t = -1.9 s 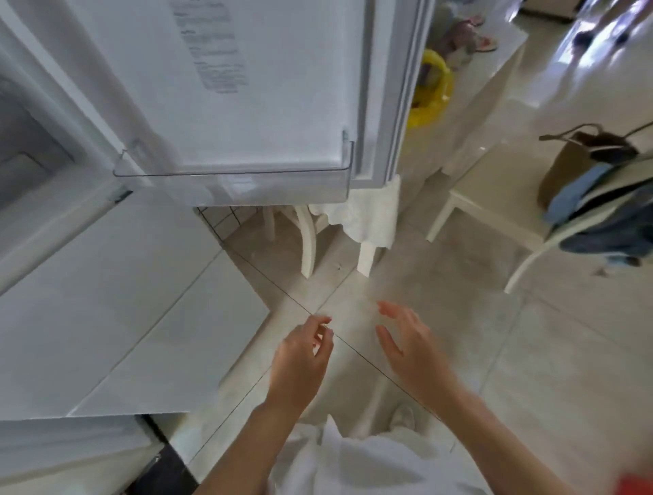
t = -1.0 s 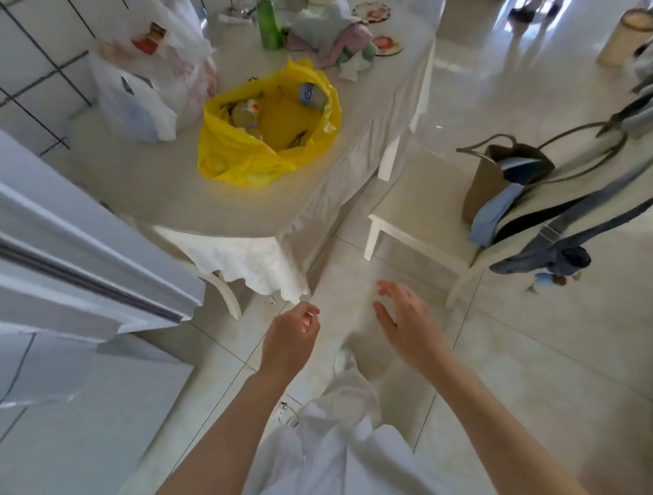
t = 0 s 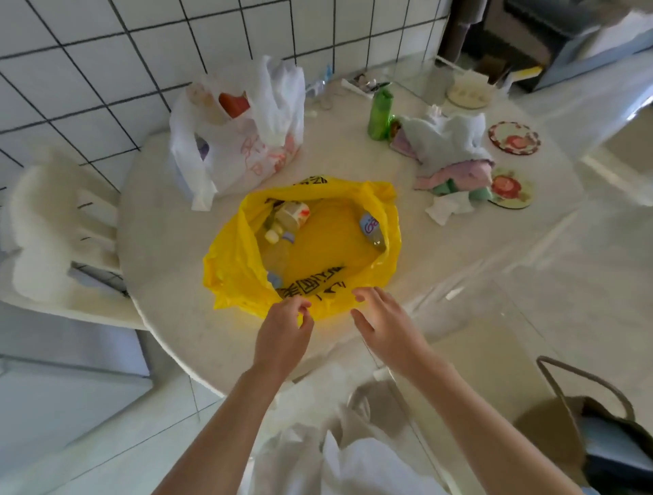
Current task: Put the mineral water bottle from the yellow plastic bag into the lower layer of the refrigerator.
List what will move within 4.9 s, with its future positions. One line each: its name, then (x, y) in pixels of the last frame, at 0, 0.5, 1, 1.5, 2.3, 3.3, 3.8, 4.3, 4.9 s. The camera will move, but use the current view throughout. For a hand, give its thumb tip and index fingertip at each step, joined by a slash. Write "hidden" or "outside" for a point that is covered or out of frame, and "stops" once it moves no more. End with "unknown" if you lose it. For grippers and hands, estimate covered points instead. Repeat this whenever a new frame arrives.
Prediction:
Ganten water bottle with blue cap: (278, 263) (278, 263) (277, 255) (299, 261) (307, 250) (303, 307) outside outside outside
Ganten water bottle with blue cap: (372, 230) (372, 230) (368, 215) (370, 215) (346, 234) (345, 277) (315, 423) outside outside
left hand: (305, 311)/(309, 303) (299, 266)/(291, 247) (284, 266)/(269, 241) (304, 270)/(295, 241) (323, 262)/(288, 240) (332, 308)/(290, 301) outside outside outside
right hand: (353, 310)/(355, 296) (359, 242)/(357, 228) (368, 218)/(374, 204) (370, 221)/(380, 203) (341, 248)/(365, 228) (344, 301)/(345, 265) (330, 469)/(309, 414) outside outside

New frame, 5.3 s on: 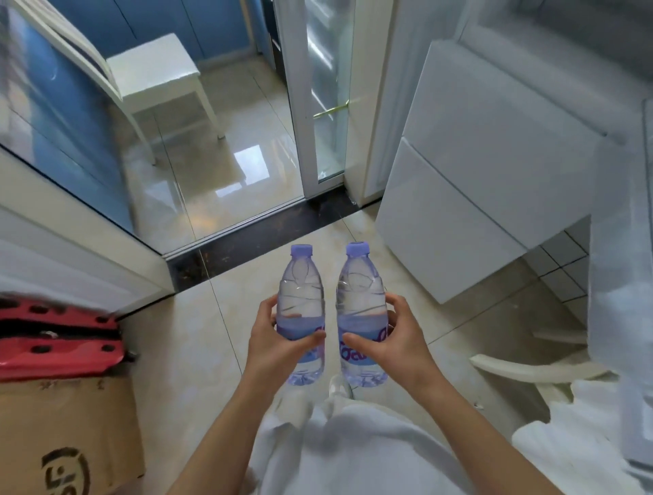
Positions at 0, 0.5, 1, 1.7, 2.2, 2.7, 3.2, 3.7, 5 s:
Ganten water bottle with blue cap: (301, 314) (339, 144) (403, 30) outside outside outside outside outside outside
Ganten water bottle with blue cap: (361, 315) (388, 152) (442, 13) outside outside outside outside outside outside
left hand: (325, 332)/(289, 295) (352, 195)/(338, 160) (401, 95)/(404, 63) outside outside outside outside outside outside
right hand: (342, 339)/(370, 299) (370, 200)/(402, 182) (417, 84)/(458, 84) outside outside outside outside outside outside

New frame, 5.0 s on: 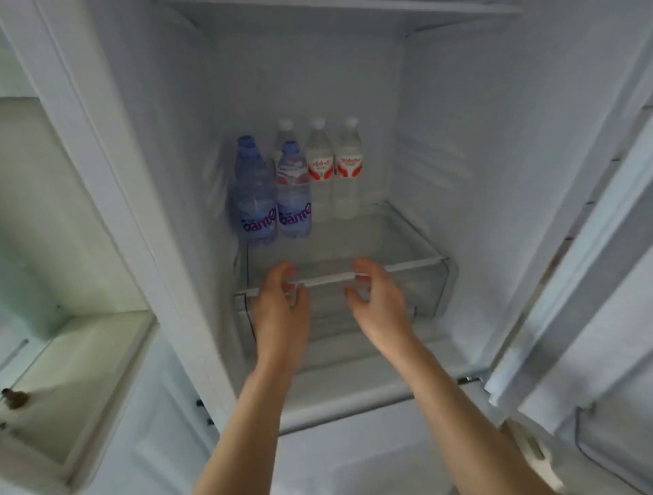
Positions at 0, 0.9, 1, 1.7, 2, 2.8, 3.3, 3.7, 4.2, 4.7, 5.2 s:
left hand: (296, 289)/(292, 265) outside outside outside outside outside outside outside outside outside outside
right hand: (347, 288)/(354, 264) outside outside unknown

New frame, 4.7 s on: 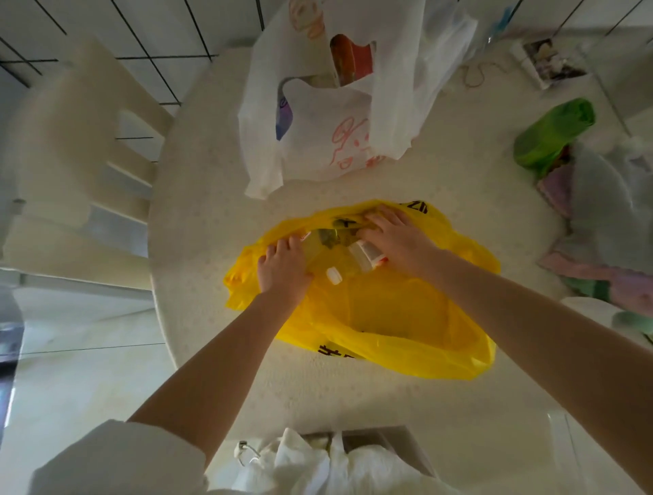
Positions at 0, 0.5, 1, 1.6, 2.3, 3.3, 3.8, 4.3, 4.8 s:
slim clear bottle with blue cap: (309, 250) (334, 289) (339, 280) (325, 359) outside outside outside outside outside
red-label Wahaha bottle with white cap: (360, 258) (397, 297) (417, 291) (429, 373) outside outside outside outside outside
left hand: (310, 272)/(294, 240) (322, 308)/(316, 273) (355, 305)/(324, 269) (351, 373)/(313, 343) outside outside outside outside outside
right hand: (378, 257)/(358, 233) (411, 303)/(388, 274) (403, 318)/(424, 271) (412, 403)/(431, 356) outside outside outside outside outside

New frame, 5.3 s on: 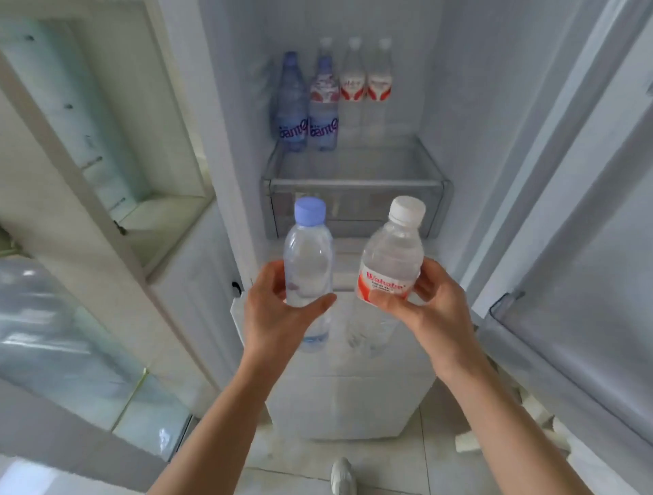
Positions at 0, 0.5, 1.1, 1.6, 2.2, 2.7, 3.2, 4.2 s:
slim clear bottle with blue cap: (309, 272) (329, 107) (339, 115) (343, 118) (351, 116) (357, 104) (355, 102) hidden
red-label Wahaha bottle with white cap: (386, 276) (389, 104) (386, 108) (386, 111) (389, 116) (387, 103) (384, 102) hidden
left hand: (336, 300)/(301, 271) (348, 119)/(326, 100) (353, 126)/(337, 108) (357, 131)/(338, 109) (354, 152)/(336, 118) (362, 142)/(342, 107) (355, 153)/(339, 114) (450, 421)/(460, 417)
right hand: (370, 296)/(390, 262) (375, 112)/(402, 88) (376, 115)/(390, 97) (375, 117)/(392, 92) (373, 153)/(393, 128) (373, 138)/(391, 114) (379, 140)/(400, 120) (487, 463)/(506, 447)

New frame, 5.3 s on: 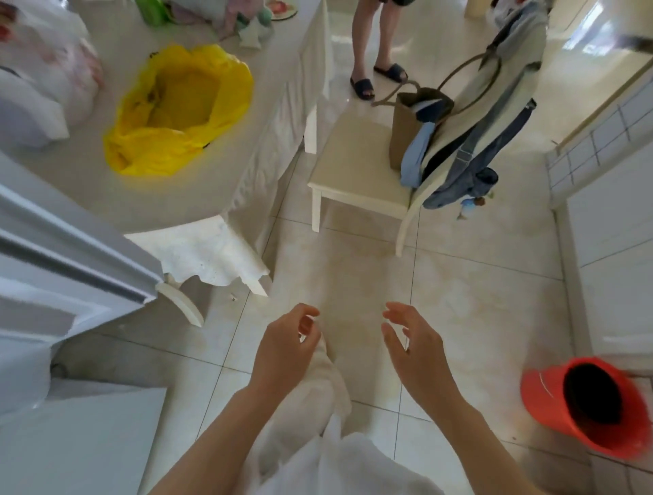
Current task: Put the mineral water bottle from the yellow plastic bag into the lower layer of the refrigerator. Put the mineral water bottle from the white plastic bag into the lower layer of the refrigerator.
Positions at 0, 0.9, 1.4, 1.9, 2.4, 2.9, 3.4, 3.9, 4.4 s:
white plastic bag: (43, 77) (43, 77) (43, 77) (43, 77) (43, 77) (26, 77) (31, 79) (39, 89) (39, 77)
left hand: (316, 324)/(320, 317) (256, 138)/(256, 132) (218, 107)/(215, 101) (119, 83)/(114, 81) (32, 42)/(7, 27) (53, 79)/outside (42, 71)/(52, 96) (40, 126)/(36, 124) (39, 116)/(34, 108)
right hand: (385, 325)/(385, 307) (293, 110)/(285, 106) (235, 65)/(228, 63) (157, 55)/(151, 57) (73, 19)/(57, 16) (46, 37)/(4, 18) (109, 29)/(86, 26) (105, 21)/(90, 27) (121, 9)/(108, 15)

